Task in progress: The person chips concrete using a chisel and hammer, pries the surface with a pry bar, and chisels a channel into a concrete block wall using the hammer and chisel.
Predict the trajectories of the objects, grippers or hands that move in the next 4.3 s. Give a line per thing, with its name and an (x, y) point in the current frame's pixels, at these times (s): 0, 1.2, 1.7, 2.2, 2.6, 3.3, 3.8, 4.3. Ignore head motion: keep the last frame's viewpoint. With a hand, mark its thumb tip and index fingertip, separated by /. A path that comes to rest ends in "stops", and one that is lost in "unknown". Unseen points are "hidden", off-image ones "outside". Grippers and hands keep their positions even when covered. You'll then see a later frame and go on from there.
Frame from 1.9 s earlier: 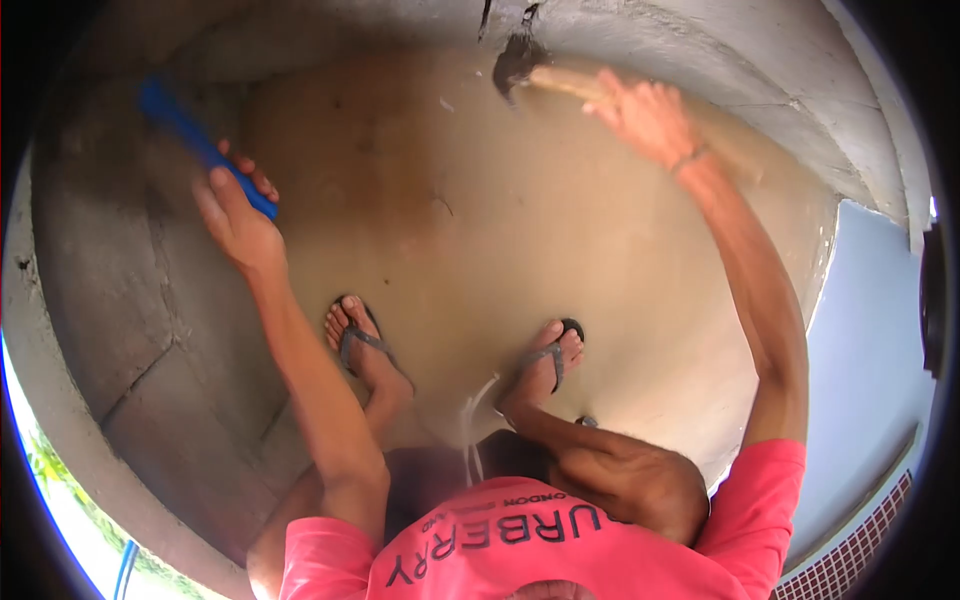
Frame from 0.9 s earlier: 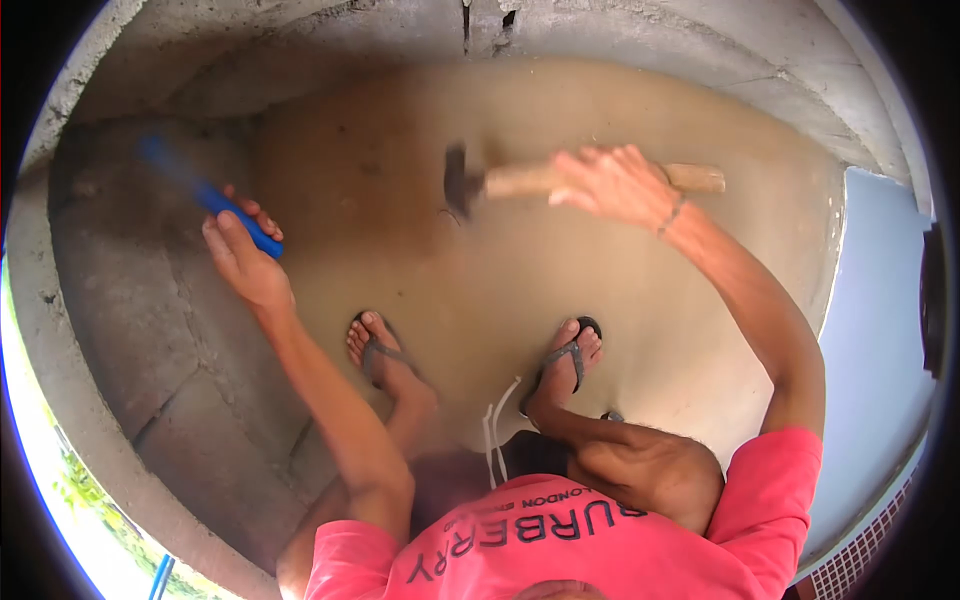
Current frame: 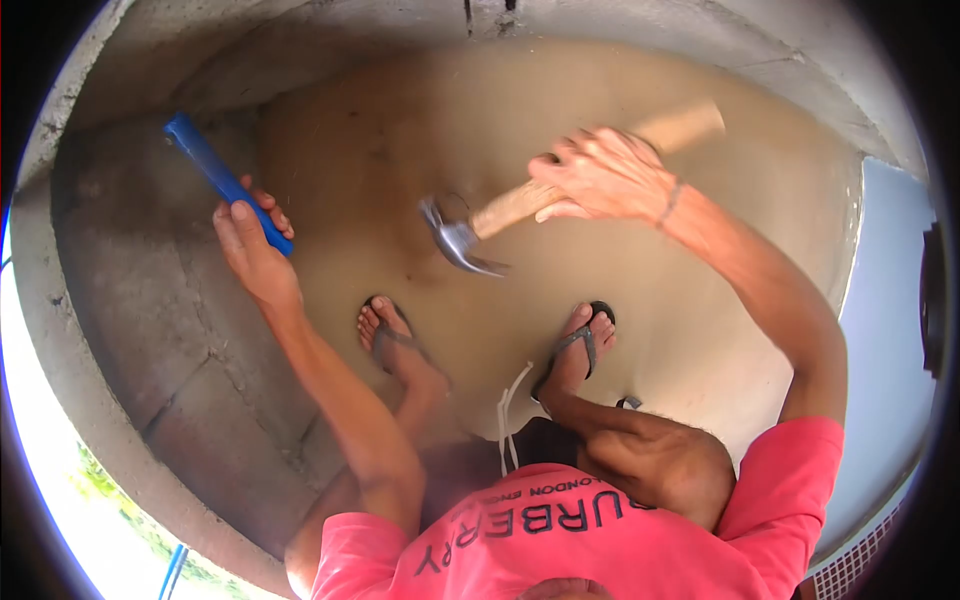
claw hammer with wooden handle: (543, 192) (600, 154) (596, 73) (582, 94) (653, 125) (609, 126) (630, 94) (620, 117)
short chisel with blue pipe handle: (228, 184) (460, 69) (446, 50) (454, 44) (454, 45) (468, 66) (507, 63) (523, 111)
left hand: (234, 203)/(244, 181) (452, 83)/(442, 74) (435, 64)/(426, 55) (443, 61)/(429, 59) (441, 60)/(426, 60) (457, 89)/(443, 90) (509, 89)/(497, 98) (521, 135)/(512, 141)
right hand: (546, 201)/(567, 157) (609, 178)/(624, 152) (607, 106)/(622, 75) (591, 104)/(618, 88) (649, 143)/(661, 134) (610, 147)/(623, 133) (620, 119)/(623, 109) (621, 141)/(629, 153)

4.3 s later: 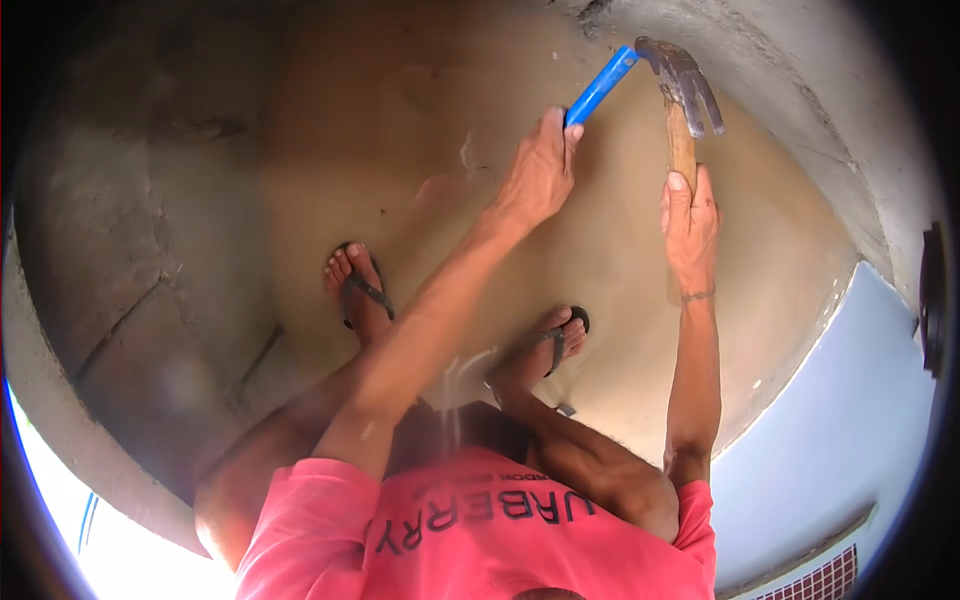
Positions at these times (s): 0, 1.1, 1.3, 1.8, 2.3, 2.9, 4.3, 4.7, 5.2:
claw hammer with wooden handle: (681, 147) (681, 186) (682, 190) (680, 174) (670, 154) (644, 96) (636, 100) (655, 114) (656, 148)
short chisel with blue pipe handle: (586, 102) (561, 51) (546, 45) (560, 78) (570, 55) (565, 47) (520, 30) (550, 37) (530, 34)
left hand: (577, 125)/(561, 127) (559, 60)/(541, 59) (550, 53)/(532, 54) (561, 92)/(536, 104) (572, 70)/(561, 84) (569, 60)/(548, 70) (507, 33)/(501, 15) (533, 49)/(520, 45) (500, 27)/(496, 17)
right hand: (676, 170)/(673, 183) (669, 207)/(670, 201) (670, 210)/(672, 203) (670, 192)/(671, 188) (658, 169)/(669, 161) (637, 111)/(648, 128) (631, 122)/(644, 130) (654, 131)/(657, 147) (650, 164)/(648, 175)

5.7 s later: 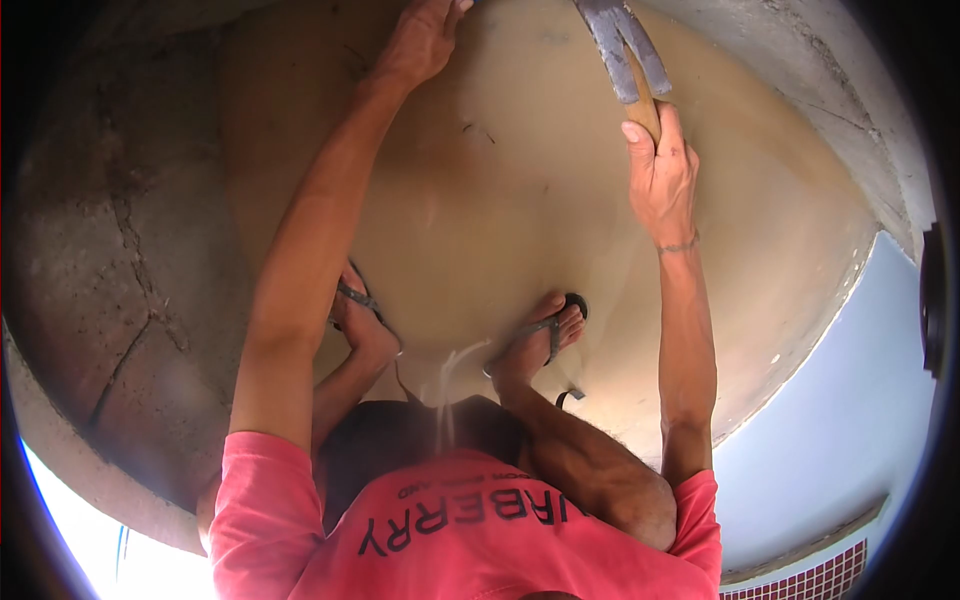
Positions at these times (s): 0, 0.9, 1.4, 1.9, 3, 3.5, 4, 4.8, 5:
claw hammer with wooden handle: (639, 102) (609, 51) (618, 127) (622, 87) (652, 104) (674, 89) (658, 64) (639, 136) (648, 109)
short chisel with blue pipe handle: hidden hidden (478, 42) outside (518, 8) (522, 8) (520, 8) outside (518, 7)
left hand: outside outside (447, 52)/(439, 37) outside (508, 36)/(489, 23) (515, 35)/(499, 30) (513, 35)/(502, 40) (486, 18)/(470, 11) (508, 30)/(492, 27)
right hand: (623, 116)/(635, 112) (607, 74)/(632, 86) (610, 157)/(620, 173) (612, 107)/(617, 125) (639, 120)/(609, 123) (650, 108)/(617, 112) (623, 83)/(614, 96) (636, 153)/(620, 173) (641, 127)/(623, 139)

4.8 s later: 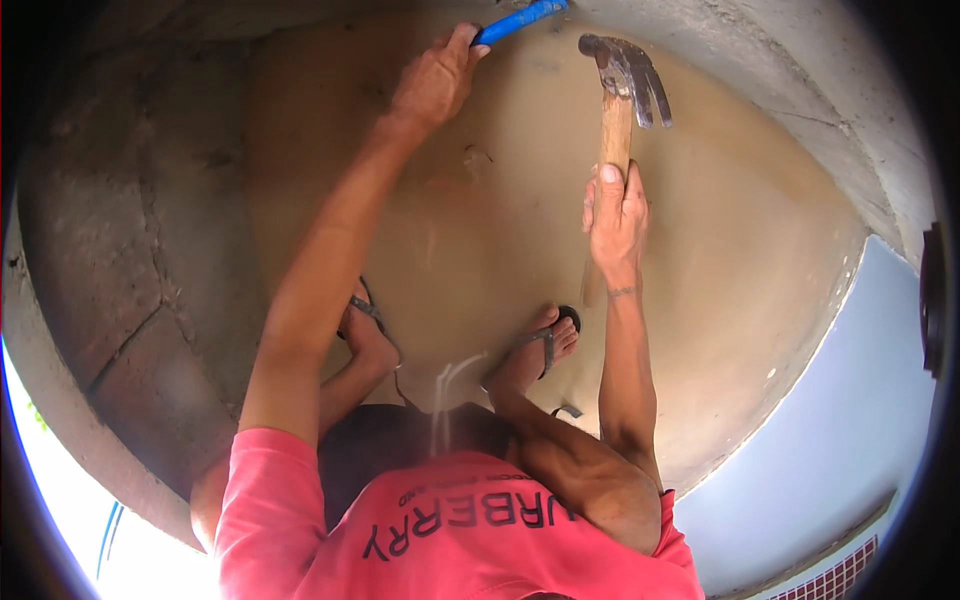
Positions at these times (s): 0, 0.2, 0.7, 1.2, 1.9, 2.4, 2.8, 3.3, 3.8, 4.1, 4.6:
claw hammer with wooden handle: (615, 147) (620, 121) (591, 78) (619, 100) (597, 76) (633, 126) (627, 141) (636, 158) (618, 152) (607, 140) (588, 118)
short chisel with blue pipe handle: (501, 28) (512, 39) (529, 48) (529, 45) (530, 46) (499, 47) (478, 28) (501, 41) (502, 30) (462, 25) (468, 29)
left hand: (485, 49)/(471, 43) (503, 60)/(489, 57) (531, 73)/(520, 79) (523, 70)/(513, 74) (532, 73)/(521, 75) (470, 60)/(465, 52) (453, 35)/(449, 21) (465, 47)/(465, 28) (466, 42)/(460, 25) (435, 28)/(436, 10) (435, 28)/(444, 12)
right hand: (612, 161)/(600, 182) (613, 136)/(601, 150) (586, 95)/(590, 113) (608, 115)/(600, 130) (588, 93)/(593, 103) (629, 142)/(613, 160) (626, 153)/(611, 174) (638, 170)/(619, 193) (619, 166)/(592, 182) (599, 156)/(607, 162) (586, 139)/(606, 114)

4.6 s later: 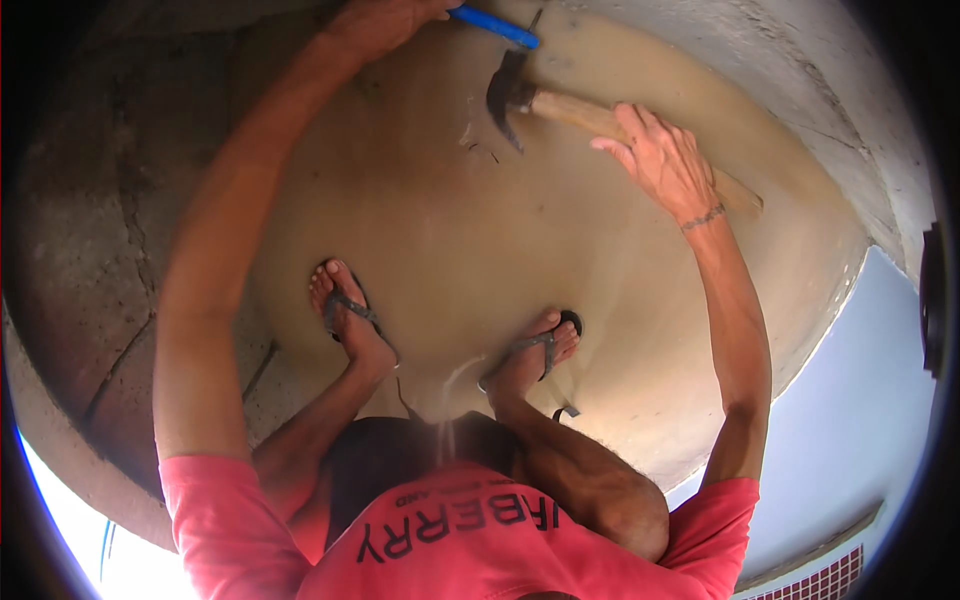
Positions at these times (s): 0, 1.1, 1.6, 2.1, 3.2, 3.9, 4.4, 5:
claw hammer with wooden handle: (606, 123) (596, 139) (609, 122) (629, 181) (624, 132) (598, 141) (618, 166) (614, 155)
short chisel with blue pipe handle: (477, 18) (473, 16) (481, 14) (547, 43) (547, 44) (558, 48) (551, 74) (569, 45)
left hand: (440, 15)/outside (443, 16)/(445, 2) (449, 17)/(435, 5) (531, 60)/(514, 41) (542, 64)/(511, 55) (543, 68)/(520, 49) (548, 86)/(522, 74) (560, 61)/(533, 49)
right hand: (602, 146)/(625, 119) (598, 151)/(625, 128) (609, 130)/(634, 117) (668, 167)/(617, 166) (659, 134)/(598, 132) (635, 148)/(579, 147) (660, 167)/(603, 169) (653, 159)/(597, 153)

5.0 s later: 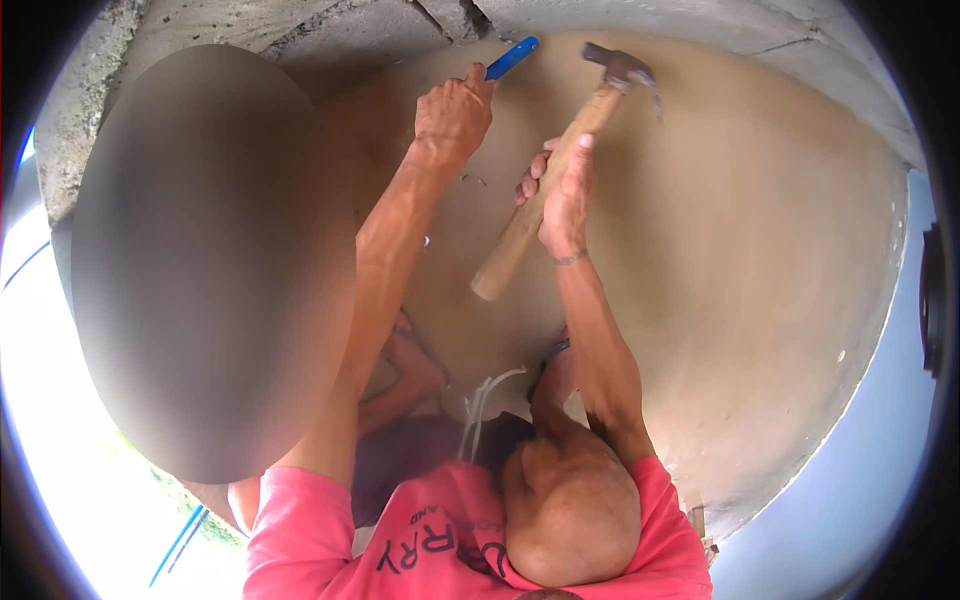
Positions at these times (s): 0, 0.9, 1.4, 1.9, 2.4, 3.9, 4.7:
claw hammer with wooden handle: (570, 147) (537, 137) (575, 149) (586, 157) (600, 167) hidden hidden
short chisel with blue pipe handle: (497, 69) (489, 65) (450, 81) (459, 64) (440, 50) hidden hidden
left hand: (492, 85)/(473, 83) (489, 82)/(469, 81) (450, 100)/(437, 101) (461, 76)/(455, 87) (450, 66)/(439, 80) unknown
right hand: (589, 135)/(546, 149) (560, 113)/(527, 140) (567, 144)/(550, 167) (566, 152)/(559, 177) (596, 158)/(573, 175) unknown

